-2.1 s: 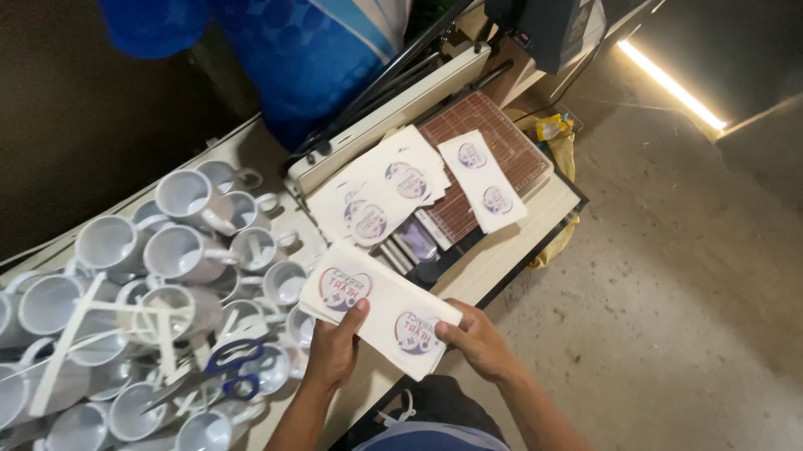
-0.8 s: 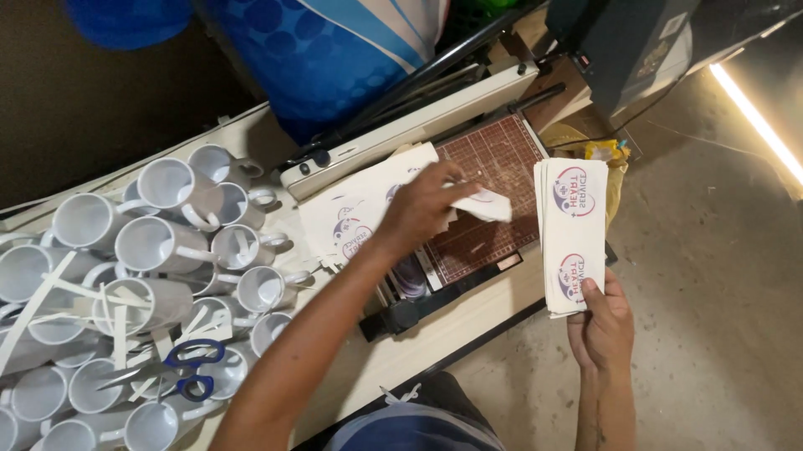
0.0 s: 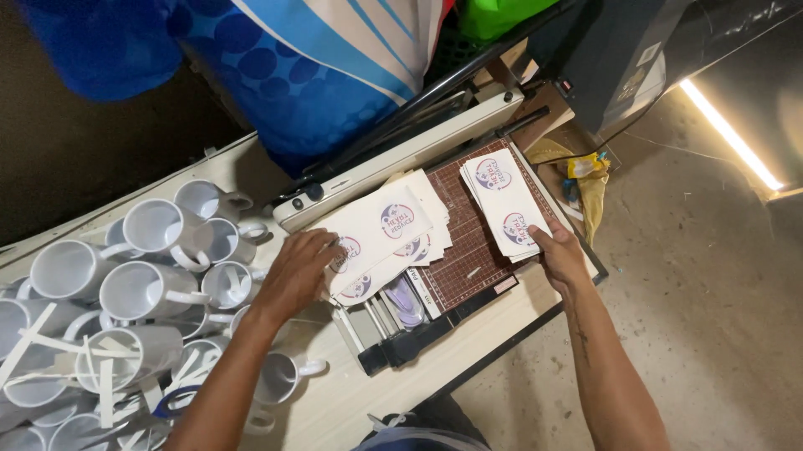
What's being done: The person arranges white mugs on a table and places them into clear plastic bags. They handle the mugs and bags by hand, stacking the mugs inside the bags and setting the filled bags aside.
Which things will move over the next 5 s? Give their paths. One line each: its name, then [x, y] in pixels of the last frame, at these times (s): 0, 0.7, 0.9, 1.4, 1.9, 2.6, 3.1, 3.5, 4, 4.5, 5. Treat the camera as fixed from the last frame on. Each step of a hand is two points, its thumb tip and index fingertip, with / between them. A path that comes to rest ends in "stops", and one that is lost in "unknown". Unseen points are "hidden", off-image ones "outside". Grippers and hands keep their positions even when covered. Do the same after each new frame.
large pile of printed sheets: [383, 242] [383, 242] [369, 229] [366, 206] [377, 215] [399, 252] [387, 250] [408, 224] [404, 217] [397, 231] [394, 220]
left hand: [317, 275]/[344, 247] [387, 271]/[394, 230] [380, 254]/[375, 216] [354, 217]/[360, 186] [369, 242]/[366, 196] [378, 260]/[367, 223] [379, 254]/[375, 222] [404, 231]/[413, 186] [414, 198]/[418, 169] [373, 305]/[369, 276] [146, 411]/[142, 397]
right hand: [531, 226]/[531, 210] [505, 236]/[508, 228] [468, 266]/[458, 263] [382, 263]/[372, 258] [375, 229]/[355, 221] [420, 257]/[414, 229] [409, 262]/[405, 241] [431, 239]/[419, 223] [426, 230]/[434, 217] [427, 249]/[418, 251] [199, 385]/[195, 355]

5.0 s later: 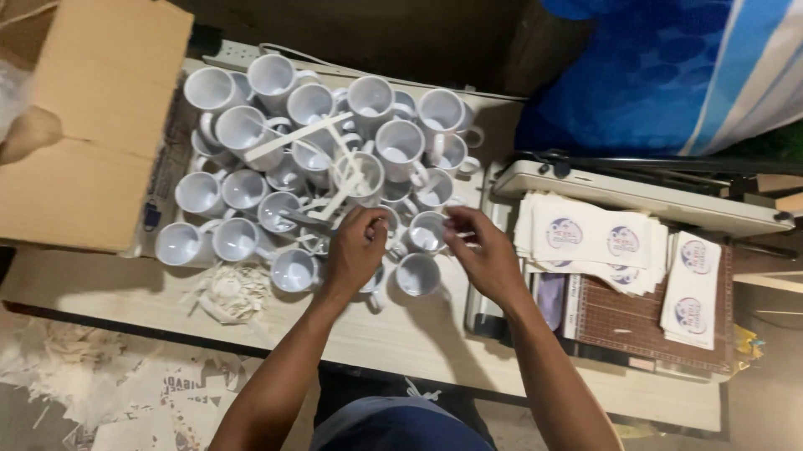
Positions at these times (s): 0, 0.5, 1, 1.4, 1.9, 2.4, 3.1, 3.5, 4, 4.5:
blue-handled scissors: [329, 225] [345, 228] [448, 284] [594, 324] [681, 304] [664, 309] stops
bunch of white paper strips: [324, 144] [324, 144] [324, 144] [324, 144] [324, 144] [324, 144] [357, 201] [352, 207] [338, 210] [332, 218]
left hand: [387, 226]/[388, 215] [304, 230]/[307, 221] [425, 283]/[428, 263] [591, 309]/[593, 292] [576, 304]/[580, 292] [434, 275]/[437, 267] [286, 236]/[293, 231] [323, 209]/[315, 168] [311, 210]/[310, 187] [295, 222]/[297, 198]
right hand: [445, 234]/[446, 213] [351, 266]/[356, 219] [458, 320]/[476, 274] [597, 349]/[628, 315] [652, 308]/[684, 328] [603, 278]/[626, 272] [350, 187]/[373, 184] [349, 188]/[376, 189] [349, 215]/[349, 210] [348, 217]/[345, 203]

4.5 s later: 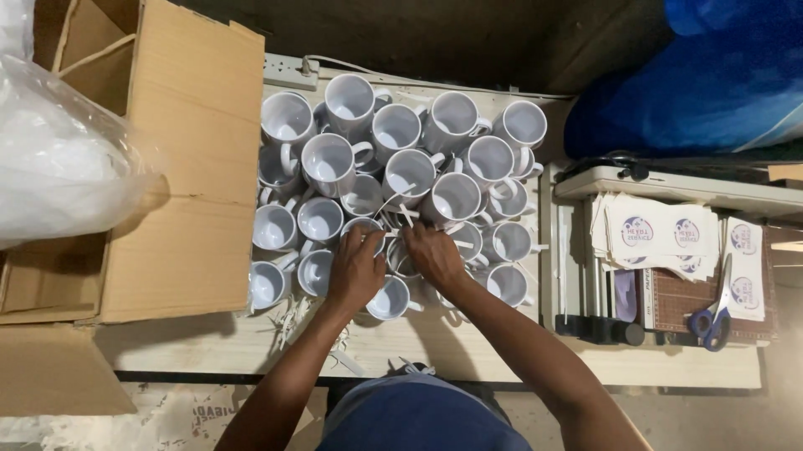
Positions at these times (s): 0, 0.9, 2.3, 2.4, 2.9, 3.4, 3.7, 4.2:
bunch of white paper strips: [397, 244] [406, 328] [417, 339] [402, 339] stops
bundle of clear plastic bags: [56, 160] [56, 160] [56, 160] [56, 160] [56, 160] [56, 160] [56, 160] [56, 131]
left hand: [380, 257]/[382, 232] [425, 274]/[429, 262] [434, 313]/[433, 297] [441, 310]/[436, 282] [430, 266]/[427, 246] [403, 248]/[399, 232] [192, 238]/[178, 223] [137, 265]/[16, 235]
right hand: [419, 243]/[413, 229] [437, 335]/[432, 331] [448, 328]/[446, 298] [460, 315]/[461, 290] [476, 205]/[479, 189] [425, 218]/[426, 201] [267, 214]/[258, 173] [118, 166]/[147, 148]

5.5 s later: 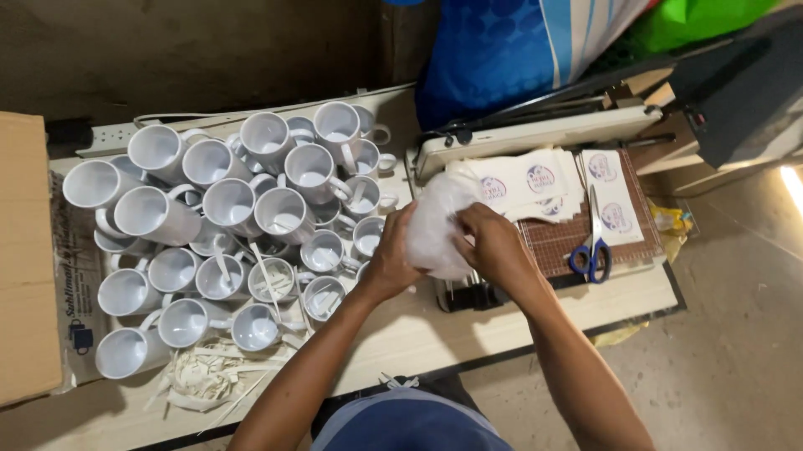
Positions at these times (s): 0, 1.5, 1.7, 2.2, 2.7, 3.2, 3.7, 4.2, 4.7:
bundle of clear plastic bags: [442, 225] [456, 249] [471, 251] stops
single clear plastic bag: hidden [396, 240] [364, 258] [300, 258] [278, 282] [264, 281] [211, 292] [252, 312] [227, 248]
white mug: [285, 215] [285, 215] [285, 215] [285, 215] [285, 215] [285, 215] [280, 223] [295, 262] [303, 284]
left hand: [439, 267]/[413, 203] [378, 254]/[377, 195] [362, 282]/[306, 236] [250, 252]/[249, 246] [244, 256]/[247, 243] [224, 286]/[228, 241] [168, 292]/[168, 251] [218, 284]/[227, 235] [257, 279]/[277, 235]
right hand: [452, 237]/[454, 221] [433, 200]/[446, 190] [394, 216]/[406, 203] [365, 236]/[355, 212] [309, 304]/[297, 258] [282, 285]/[276, 274] [276, 250]/[283, 245] [307, 304]/[300, 292] [311, 320]/[288, 300]

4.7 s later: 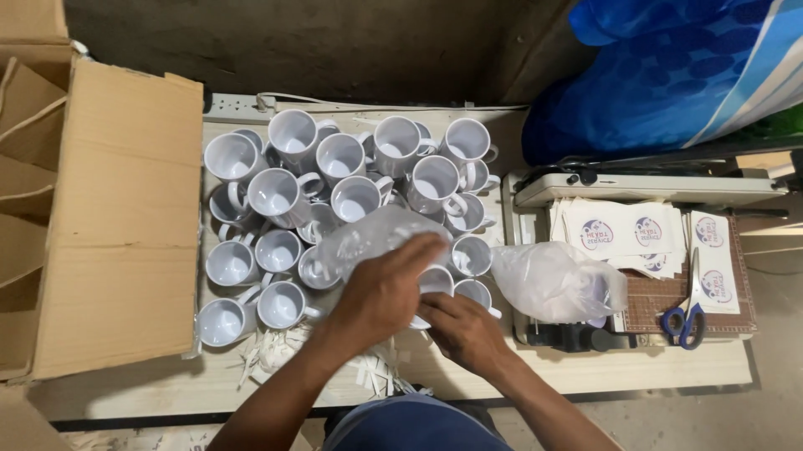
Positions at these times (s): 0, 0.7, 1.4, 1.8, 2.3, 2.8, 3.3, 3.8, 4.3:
single clear plastic bag: [376, 244] [451, 234] [455, 262] [443, 283] [429, 301] [421, 293] [412, 282] [353, 255] [363, 266]
white mug: [427, 291] [467, 226] [442, 253] [428, 270] [422, 283] [410, 283] [391, 279] [329, 249] [350, 260]
left hand: [402, 282]/[428, 242] [469, 318]/[477, 310] [400, 215]/[425, 218] [395, 227]/[427, 237] [388, 256]/[428, 257] [381, 251]/[423, 256] [377, 248]/[393, 245] [289, 221]/[314, 212] [310, 236]/[347, 228]
right hand: [430, 328]/[415, 306] [463, 264]/[461, 258] [455, 309]/[453, 297] [455, 323]/[448, 309] [461, 288]/[502, 219] [529, 282]/[530, 277] [412, 321]/[409, 306] [403, 311]/[395, 301] [422, 323]/[432, 300]

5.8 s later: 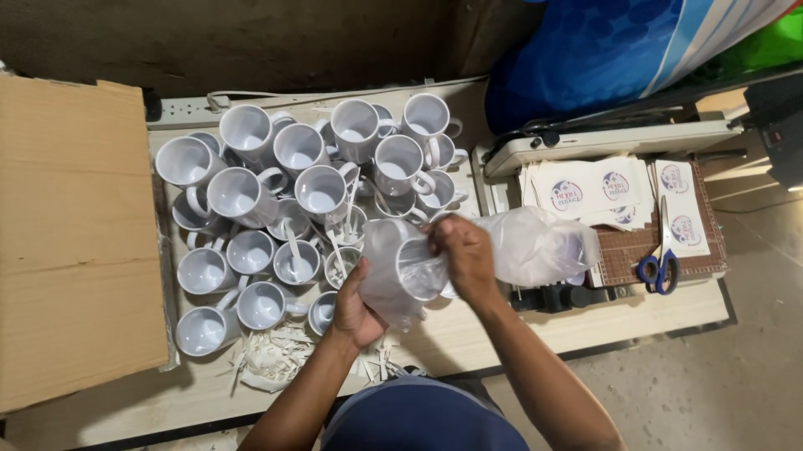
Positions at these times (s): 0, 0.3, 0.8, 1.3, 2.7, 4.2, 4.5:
bundle of clear plastic bags: [536, 246] [536, 246] [536, 246] [536, 246] [543, 252] [518, 239] [518, 239]
single clear plastic bag: [401, 269] [390, 268] [382, 263] [482, 276] [633, 269] [452, 104] [472, 72]
white mug: [401, 266] [393, 267] [382, 265] [482, 279] [630, 275] [454, 101] [475, 68]
left hand: [362, 263]/[399, 249] [361, 265]/[391, 252] [356, 261]/[372, 237] [424, 257]/[438, 244] [540, 265]/[542, 236] [495, 246]/[494, 244] [501, 231]/[499, 229]
right hand: [449, 230]/[436, 244] [422, 285]/[426, 266] [445, 267]/[436, 233] [494, 289]/[506, 244] [681, 281]/[649, 245] [443, 111]/[464, 72] [493, 104]/[493, 100]

